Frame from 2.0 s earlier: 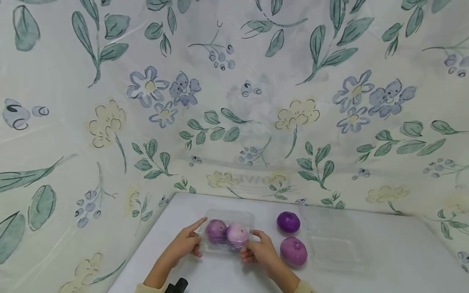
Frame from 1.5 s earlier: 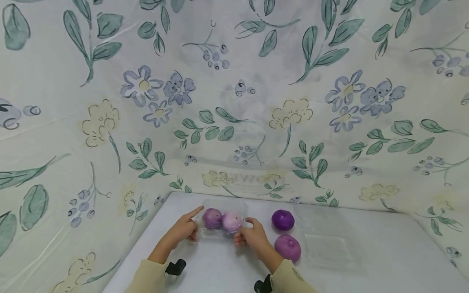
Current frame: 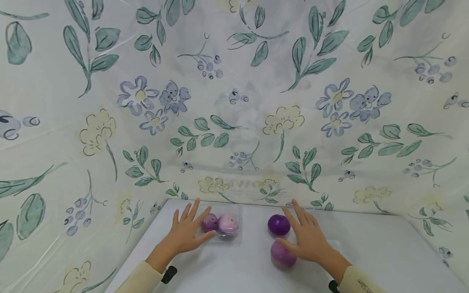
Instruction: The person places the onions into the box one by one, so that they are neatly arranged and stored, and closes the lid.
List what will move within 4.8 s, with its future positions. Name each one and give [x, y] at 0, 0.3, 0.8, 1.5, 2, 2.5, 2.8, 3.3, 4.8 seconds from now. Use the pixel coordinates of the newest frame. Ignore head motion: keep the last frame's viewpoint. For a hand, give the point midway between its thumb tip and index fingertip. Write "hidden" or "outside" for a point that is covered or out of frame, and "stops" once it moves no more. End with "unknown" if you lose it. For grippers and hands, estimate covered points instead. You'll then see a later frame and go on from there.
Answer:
right hand: [267, 221] [288, 220] [305, 229] [319, 238] [321, 240] stops

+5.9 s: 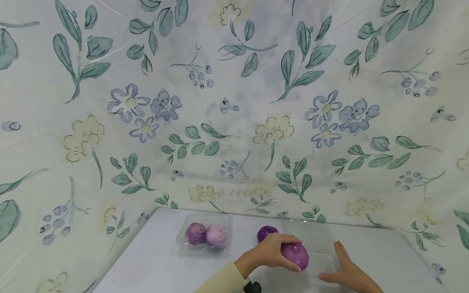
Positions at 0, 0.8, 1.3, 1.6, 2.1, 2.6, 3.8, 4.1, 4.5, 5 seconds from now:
large light purple onion: [295, 256] [317, 257] [318, 259] [320, 258] [322, 259] stops
left hand: [289, 255] [309, 254] [311, 255] [313, 254] [313, 256] [315, 256] [314, 248] [310, 239] [295, 227] [279, 218]

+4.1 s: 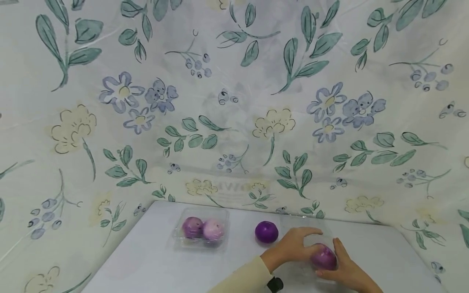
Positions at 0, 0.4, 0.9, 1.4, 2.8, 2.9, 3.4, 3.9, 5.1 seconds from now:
left hand: [309, 236] [294, 224] [277, 214] [269, 209] [269, 219] [268, 220] [265, 224] [268, 228] [265, 235]

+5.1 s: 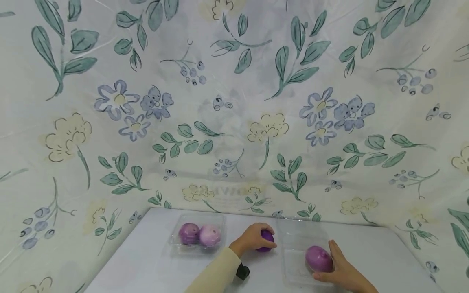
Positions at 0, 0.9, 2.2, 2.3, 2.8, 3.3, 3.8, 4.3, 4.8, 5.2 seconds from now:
dark violet onion: [265, 240] [258, 237] [289, 240] [290, 243] [294, 246] [298, 249] [300, 254] [300, 253] [300, 253] [299, 258]
left hand: [262, 239] [255, 233] [287, 236] [288, 238] [292, 242] [296, 246] [299, 251] [299, 250] [298, 250] [297, 255]

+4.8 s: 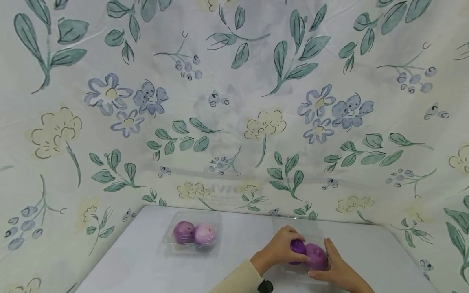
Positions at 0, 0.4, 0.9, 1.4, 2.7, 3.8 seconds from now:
left hand: [294, 249] [293, 254] [292, 244] [278, 225] [265, 225] [270, 223]

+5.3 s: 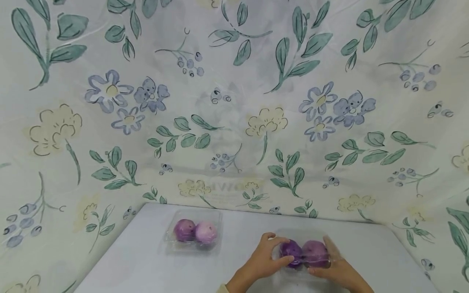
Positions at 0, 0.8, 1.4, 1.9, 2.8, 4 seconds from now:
large light purple onion: [315, 254] [310, 246] [307, 249] [304, 247] [303, 247] hidden
dark violet onion: [291, 254] [288, 247] [283, 246] [280, 243] [279, 244] hidden
clear plastic clamshell box with hinged lid: [304, 255] [300, 249] [295, 248] [293, 246] [291, 246] hidden
left hand: [279, 248] [269, 245] [263, 243] [260, 241] [259, 235] unknown
right hand: [304, 250] [322, 241] [313, 253] [308, 253] [306, 243] unknown

